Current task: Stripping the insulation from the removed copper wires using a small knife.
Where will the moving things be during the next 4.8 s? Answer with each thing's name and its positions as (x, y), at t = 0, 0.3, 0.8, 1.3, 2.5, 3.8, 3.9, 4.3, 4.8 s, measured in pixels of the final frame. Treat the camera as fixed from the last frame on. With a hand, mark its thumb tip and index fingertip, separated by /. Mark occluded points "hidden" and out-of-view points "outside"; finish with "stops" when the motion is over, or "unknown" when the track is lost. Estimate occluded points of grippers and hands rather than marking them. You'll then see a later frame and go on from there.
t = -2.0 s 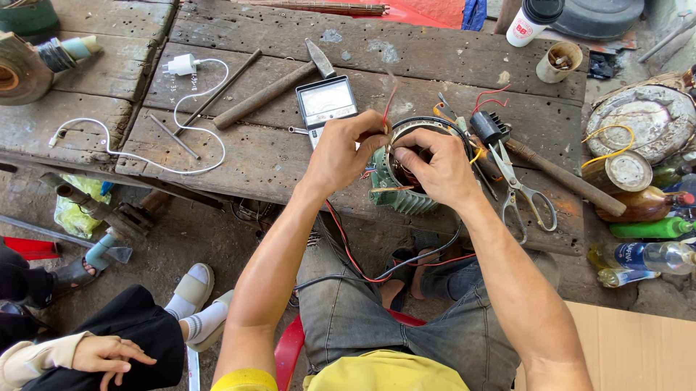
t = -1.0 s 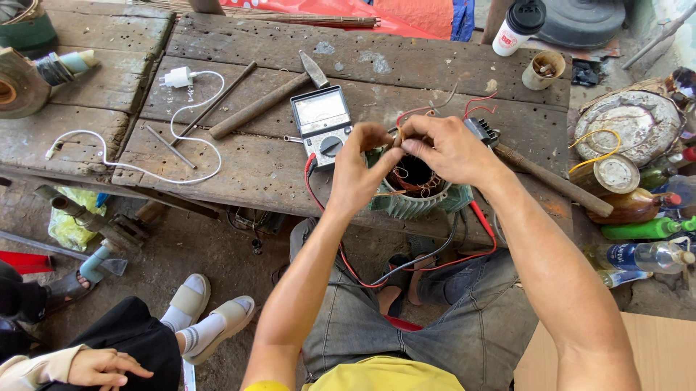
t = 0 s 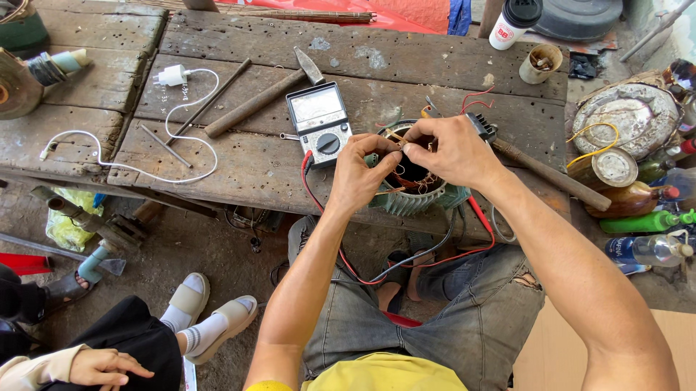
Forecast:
bunch of thin sleeved lead wires: (396, 138) (385, 146) (384, 156) (395, 146) (391, 153) (391, 164) stops
left hand: (398, 152)/(399, 148) (401, 153)/(398, 148) (401, 161)/(400, 152) (397, 152)/(396, 146) (390, 155)/(386, 143) (386, 161)/(382, 163) (386, 162)/(381, 165) (389, 152)/(382, 162) (385, 160)/(385, 165)
right hand: (405, 148)/(408, 146) (403, 144)/(417, 149) (420, 158)/(407, 131) (417, 161)/(411, 159) (401, 156)/(403, 148) (397, 180)/(393, 161) (393, 172)/(390, 160) (390, 157)/(388, 160) (390, 161)/(383, 156)

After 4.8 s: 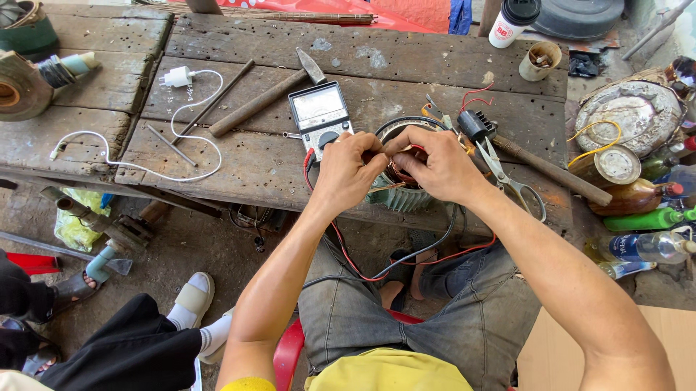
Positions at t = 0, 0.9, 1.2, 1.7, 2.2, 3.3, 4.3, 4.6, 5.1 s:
large silver scissors: (503, 179) (503, 179) (503, 179) (503, 179) (503, 179) hidden (512, 186) (520, 199) (509, 262)
bunch of thin sleeved lead wires: (391, 155) (397, 158) (398, 159) (399, 160) (390, 170) (391, 129) (343, 136) (356, 151) (352, 184)
left hand: (386, 155)/(386, 159) (392, 153)/(392, 158) (391, 157)/(392, 162) (391, 158)/(393, 163) (390, 165)/(393, 170) (394, 151)/(394, 146) (327, 162)/(323, 151) (363, 153)/(348, 160) (350, 177)/(354, 183)
right hand: (391, 155)/(384, 151) (386, 152)/(390, 155) (402, 162)/(400, 158) (396, 156)/(393, 154) (397, 176)/(395, 166) (399, 148)/(397, 137) (502, 220)/(517, 196) (516, 221)/(523, 194) (499, 301)/(493, 240)

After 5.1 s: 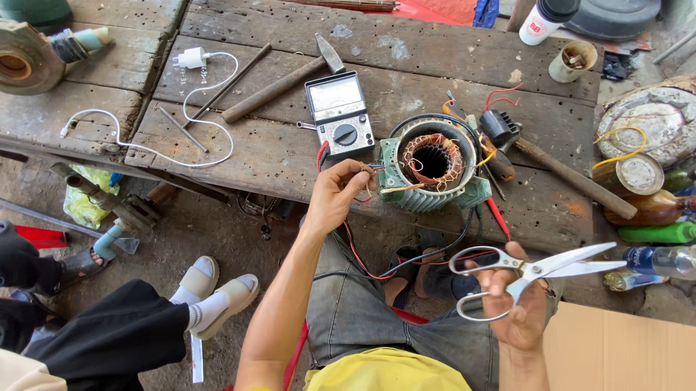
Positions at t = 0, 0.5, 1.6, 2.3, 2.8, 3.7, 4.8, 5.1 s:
large silver scissors: (527, 272) (392, 277) (392, 234) (393, 212) (398, 211) (538, 189) stops
bunch of thin sleeved lead wires: (368, 179) (370, 183) (374, 159) (375, 166) (352, 157) hidden hidden hidden
left hand: (366, 173)/(370, 179) (372, 183)/(371, 183) (372, 164)/(373, 162) (371, 170)/(374, 168) (350, 161)/(352, 155) (393, 161)/(391, 155) (406, 147)/(402, 143) (397, 105)/(402, 102)
right hand: (516, 311)/(512, 247) (397, 300)/(396, 264) (393, 243)/(373, 235) (378, 214)/(375, 207) (377, 226)/(380, 213) (407, 169)/(409, 156) (425, 149)/(433, 159) (460, 150)/(457, 164)

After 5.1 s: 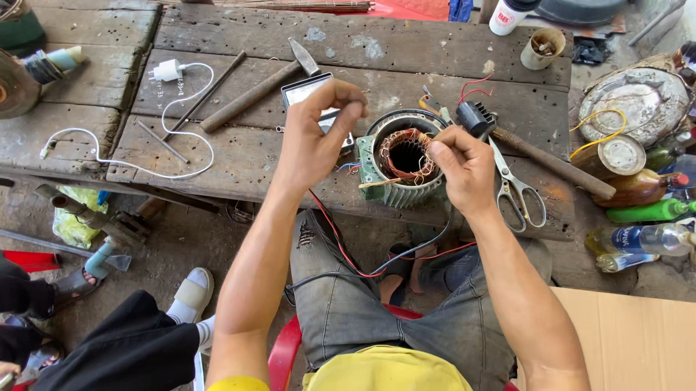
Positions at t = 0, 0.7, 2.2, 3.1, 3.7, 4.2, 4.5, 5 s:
red multimeter probe: (479, 202) (479, 202) (479, 202) (479, 202) (479, 181) (507, 200) (466, 201) (420, 302)
black multimeter probe: hidden hidden hidden hidden hidden (377, 287) (372, 286) (403, 253)
left hand: (362, 105)/(367, 102) (386, 153)/(388, 148) (382, 144)/(382, 146) (370, 134)/(374, 135) (307, 189)/(299, 184) (371, 291)/(372, 278) (381, 301)/(384, 271) (412, 250)/(419, 237)
right hand: (432, 144)/(431, 158) (376, 152)/(385, 144) (381, 116)/(389, 109) (432, 81)/(460, 92) (485, 190)/(484, 183) (499, 192)/(498, 193) (459, 205)/(470, 207) (406, 298)/(404, 286)

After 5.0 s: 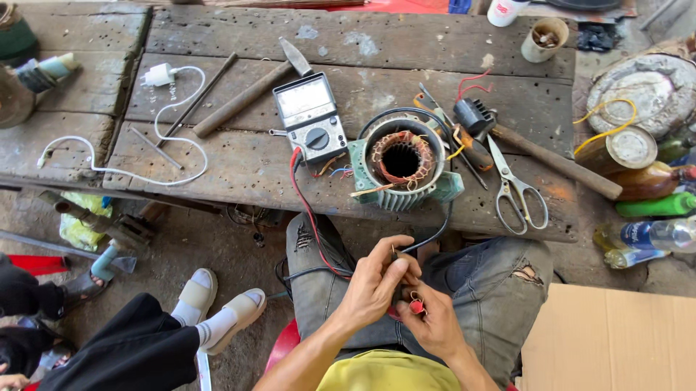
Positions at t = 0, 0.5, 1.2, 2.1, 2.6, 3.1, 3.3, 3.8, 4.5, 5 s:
red multimeter probe: (416, 307) (456, 176) (453, 183) (478, 164) (457, 172) (404, 186) (396, 186) (375, 185) (405, 176) (401, 176)
black multimeter probe: (396, 261) (332, 181) (327, 192) (323, 157) (348, 189) (347, 174) (327, 165) (284, 145) (297, 147) (288, 143)
green lead wire with beige sleeve: (372, 191) (372, 191) (372, 191) (372, 191) (379, 183) (380, 181) (375, 177) (380, 175) (386, 173) (386, 172)
left hand: (404, 258)/(412, 244) (346, 171)/(353, 151) (345, 183)/(356, 173) (345, 150)/(343, 147) (372, 180)/(374, 178) (378, 175)/(378, 179) (371, 176)/(370, 184) (365, 160)/(361, 163) (373, 175)/(365, 168) (358, 164)/(352, 164)
right hand: (401, 303)/(400, 291) (463, 154)/(448, 154) (455, 177)/(443, 173) (453, 162)/(457, 159) (437, 159)/(434, 154) (379, 187)/(384, 183) (370, 185)/(375, 176) (370, 176)/(370, 180) (389, 185)/(390, 178) (384, 180)/(388, 177)

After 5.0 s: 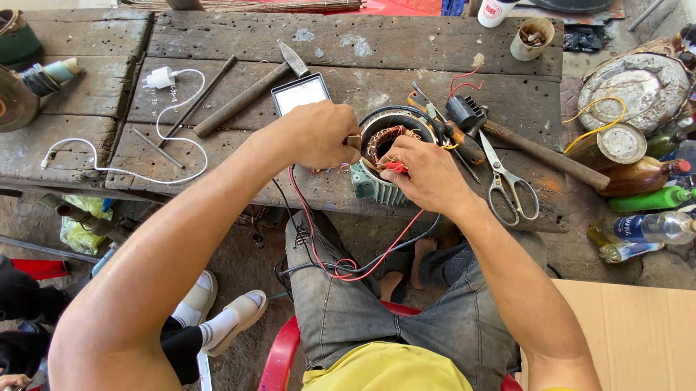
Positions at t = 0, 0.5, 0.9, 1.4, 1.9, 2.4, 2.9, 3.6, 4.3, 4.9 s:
red multimeter probe: (396, 166) (383, 179) (416, 180) (422, 221) (431, 225) (431, 225) (430, 218) (408, 128) (423, 137) (426, 144)
black multimeter probe: (287, 136) (278, 132) (323, 166) (336, 220) (337, 231) (336, 228) (324, 234) (306, 251) (300, 250) (265, 238)
green lead wire with beige sleeve: (382, 164) (369, 156) (390, 162) (403, 193) (409, 202) (405, 205) (393, 212) (392, 226) (389, 224) (345, 206)
left hand: (354, 156)/(349, 156) (360, 152)/(347, 152) (338, 166)/(344, 157) (343, 225)/(357, 182) (355, 228)/(360, 200) (361, 221)/(366, 206) (348, 215)/(357, 208) (328, 233)/(336, 228) (324, 234)/(328, 228) (278, 226)/(282, 220)
right hand: (380, 172)/(384, 169) (371, 165)/(367, 155) (392, 170)/(389, 161) (397, 203)/(396, 198) (401, 212)/(400, 218) (400, 212)/(399, 221) (398, 224)/(391, 195) (410, 130)/(397, 115) (424, 136)/(416, 122) (426, 144)/(419, 128)

